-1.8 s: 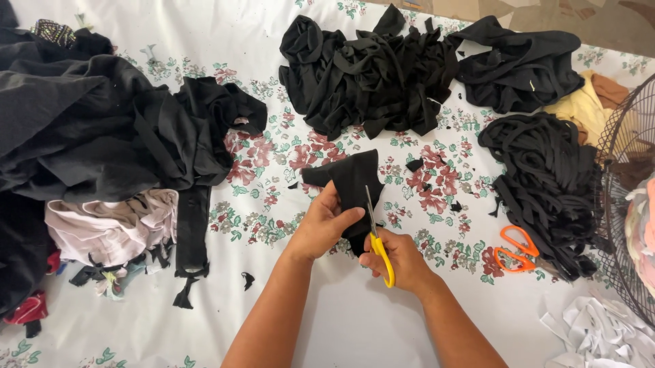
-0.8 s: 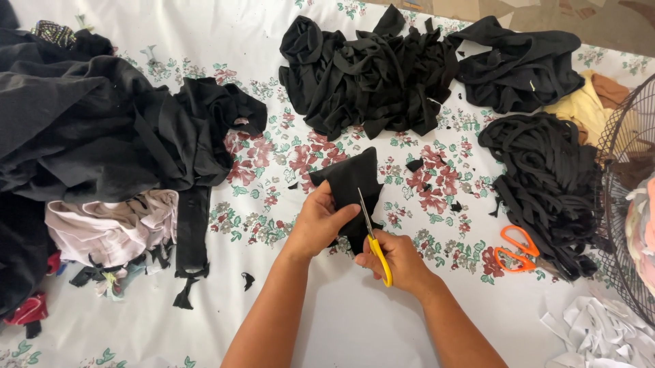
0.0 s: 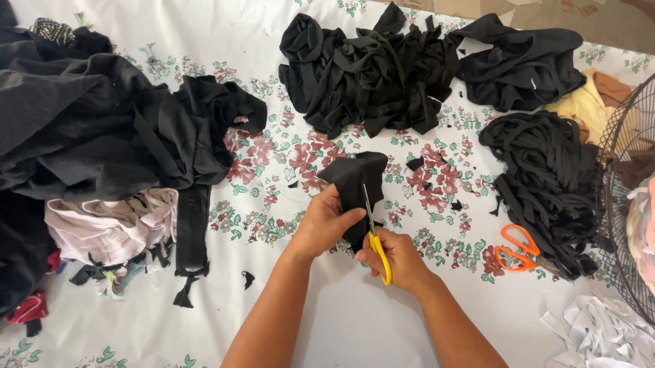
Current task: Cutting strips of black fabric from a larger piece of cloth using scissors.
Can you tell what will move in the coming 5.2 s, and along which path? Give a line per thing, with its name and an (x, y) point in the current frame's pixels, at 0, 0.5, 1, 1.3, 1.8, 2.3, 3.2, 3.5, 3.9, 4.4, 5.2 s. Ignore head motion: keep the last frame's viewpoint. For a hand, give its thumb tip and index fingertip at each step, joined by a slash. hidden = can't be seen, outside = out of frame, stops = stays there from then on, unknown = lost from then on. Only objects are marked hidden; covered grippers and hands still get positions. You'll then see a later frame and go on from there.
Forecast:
long black fabric piece: (355, 180) (348, 179) (344, 183) (356, 186) (347, 187) (341, 185) (341, 186) (343, 184) (348, 188) (354, 192) (356, 195)
left hand: (362, 213)/(364, 189) (355, 202)/(355, 183) (350, 200)/(353, 184) (358, 213)/(361, 204) (354, 213)/(358, 195) (346, 202)/(351, 185) (351, 203)/(353, 187) (352, 208)/(353, 191) (354, 213)/(356, 190) (357, 222)/(359, 203) (362, 215)/(363, 195)

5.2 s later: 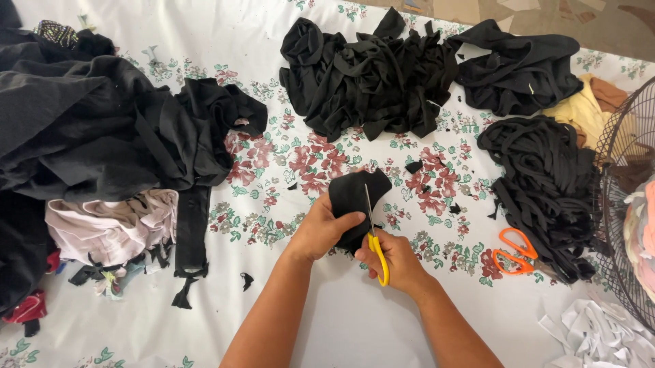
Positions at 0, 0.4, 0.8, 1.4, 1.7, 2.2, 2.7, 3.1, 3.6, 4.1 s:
yellow-handled scissors: (374, 237) (374, 236) (376, 233) (384, 227) (408, 216) (393, 214) (414, 218) (410, 219) stops
long black fabric piece: (355, 196) (360, 196) (363, 205) (345, 199) (349, 200) (354, 213) (364, 220) (366, 221) (361, 225) (353, 233)
left hand: (361, 217)/(362, 197) (361, 222)/(364, 197) (366, 230)/(372, 211) (344, 189)/(356, 194) (347, 193)/(344, 189) (352, 214)/(355, 206) (368, 232)/(364, 212) (366, 226)/(371, 215) (354, 220)/(357, 215) (359, 229)/(358, 204)
right hand: (357, 251)/(365, 253) (357, 249)/(366, 254) (358, 246)/(362, 241) (371, 233)/(371, 242) (381, 225)/(384, 213) (363, 219)/(376, 202) (380, 222)/(395, 209) (379, 222)/(389, 211) (374, 226)/(387, 209) (373, 230)/(386, 213)

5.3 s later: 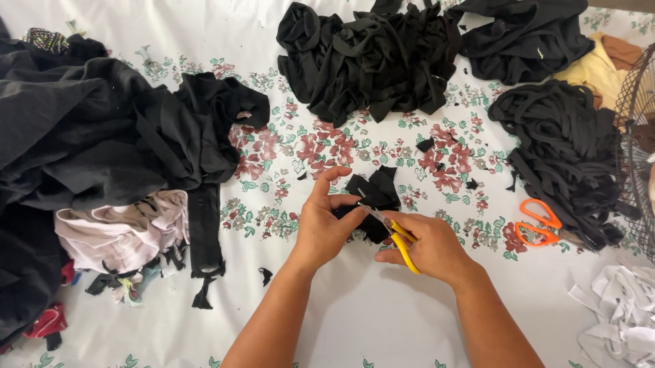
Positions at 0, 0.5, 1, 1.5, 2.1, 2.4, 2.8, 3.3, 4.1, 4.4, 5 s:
yellow-handled scissors: (392, 230) (398, 233) (398, 236) (396, 238) (422, 217) (431, 211) (389, 222) (394, 220) (390, 223) (390, 223) (416, 206)
long black fabric piece: (353, 215) (344, 212) (347, 216) (345, 219) (374, 213) (383, 219) (361, 217) (362, 214) (362, 211) (361, 213) (376, 220)
left hand: (363, 212)/(347, 172) (353, 206)/(331, 159) (360, 219)/(345, 161) (359, 232)/(346, 164) (374, 212)/(360, 172) (386, 218)/(374, 187) (362, 205)/(341, 182) (364, 209)/(345, 182) (360, 209)/(348, 183) (359, 205)/(349, 185) (372, 211)/(369, 199)
right hand: (377, 262)/(384, 213) (386, 257)/(392, 223) (388, 262)/(395, 228) (387, 265)/(396, 234) (395, 233)/(396, 208) (402, 222)/(405, 202) (383, 239)/(394, 208) (385, 234)/(399, 203) (378, 245)/(394, 216) (374, 243)/(391, 216) (396, 218)/(393, 202)

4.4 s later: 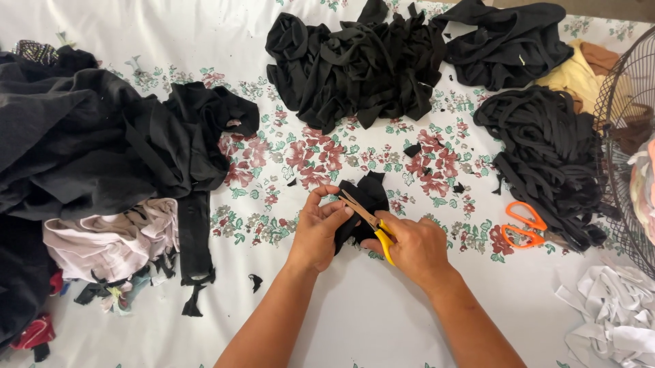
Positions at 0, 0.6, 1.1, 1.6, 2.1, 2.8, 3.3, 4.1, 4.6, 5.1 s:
yellow-handled scissors: (378, 227) (403, 210) (421, 206) (399, 212) (392, 209) (394, 214) (415, 207) (415, 210) (422, 205) (426, 205)
long black fabric piece: (349, 217) (364, 224) (369, 230) (291, 190) (321, 214) (288, 203) stops
narrow black fabric strip: hidden hidden hidden (361, 230) (361, 230) (361, 230) (382, 222) (372, 239) (375, 231) (363, 230)
left hand: (347, 210)/(338, 190) (361, 215)/(357, 203) (371, 228)/(366, 204) (287, 184)/(295, 180) (330, 220)/(330, 211) (346, 226)/(353, 219) (333, 202)/(333, 195) (373, 251)/(376, 230) (376, 240)/(371, 231) (377, 231)/(372, 230)
right hand: (362, 247)/(379, 220) (384, 221)/(381, 206) (393, 220)/(398, 202) (376, 226)/(384, 200) (383, 219)/(395, 194) (376, 233)/(388, 197) (388, 226)/(390, 206) (387, 233)/(385, 204) (393, 225)/(397, 190) (397, 224)/(396, 193)

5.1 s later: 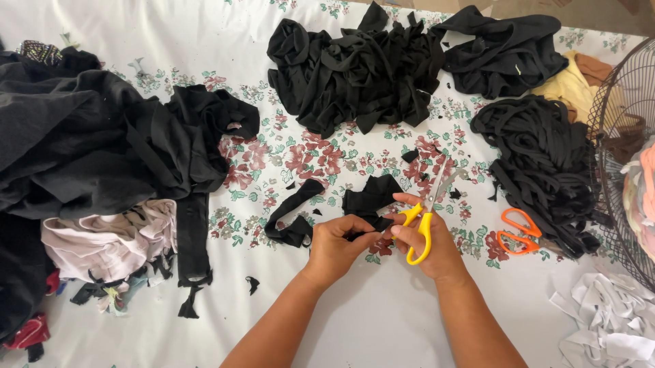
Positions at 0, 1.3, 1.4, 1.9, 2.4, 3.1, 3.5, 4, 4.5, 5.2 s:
yellow-handled scissors: (426, 211) (377, 230) (377, 230) (378, 229) (386, 236) (388, 241) (379, 243) (381, 242) (390, 224) (392, 245)
narrow black fabric strip: (363, 234) (345, 217) (345, 216) (344, 216) (336, 217) (335, 224) (338, 226) (336, 227) (345, 222) (340, 225)
left hand: (377, 235)/(372, 235) (357, 217)/(358, 214) (358, 217)/(357, 213) (357, 217)/(359, 212) (350, 218)/(350, 218) (347, 229)/(350, 227) (351, 231)/(353, 231) (350, 233)/(351, 232) (356, 227)/(357, 229) (351, 228)/(351, 230)
right hand: (397, 229)/(397, 198) (363, 269)/(371, 213) (364, 267)/(372, 212) (365, 264)/(374, 214) (373, 261)/(380, 226) (379, 267)/(384, 234) (370, 276)/(373, 230) (373, 271)/(376, 233) (372, 251)/(376, 214) (391, 281)/(378, 249)

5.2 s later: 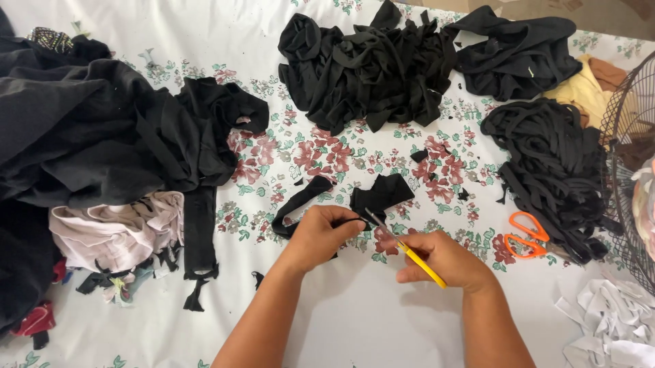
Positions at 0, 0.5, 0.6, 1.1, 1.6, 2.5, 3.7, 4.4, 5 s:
yellow-handled scissors: (400, 245) (400, 252) (400, 253) (396, 252) (415, 214) (393, 244) (383, 233) stops
narrow black fabric strip: (349, 223) (351, 233) (351, 233) (353, 235) (372, 223) (373, 225) (358, 221) stops
left hand: (361, 227)/(359, 228) (359, 239)/(358, 241) (359, 240)/(359, 242) (361, 245)/(360, 247) (376, 225)/(377, 219) (373, 220)/(364, 207) (365, 223)/(356, 198) (360, 226)/(354, 198) (365, 231)/(356, 203)
right hand: (397, 282)/(385, 249) (398, 291)/(386, 257) (397, 292)/(386, 254) (392, 280)/(391, 251) (387, 229)/(390, 209) (388, 232)/(390, 214) (368, 262)/(383, 211) (370, 271)/(382, 213) (370, 273)/(380, 216)

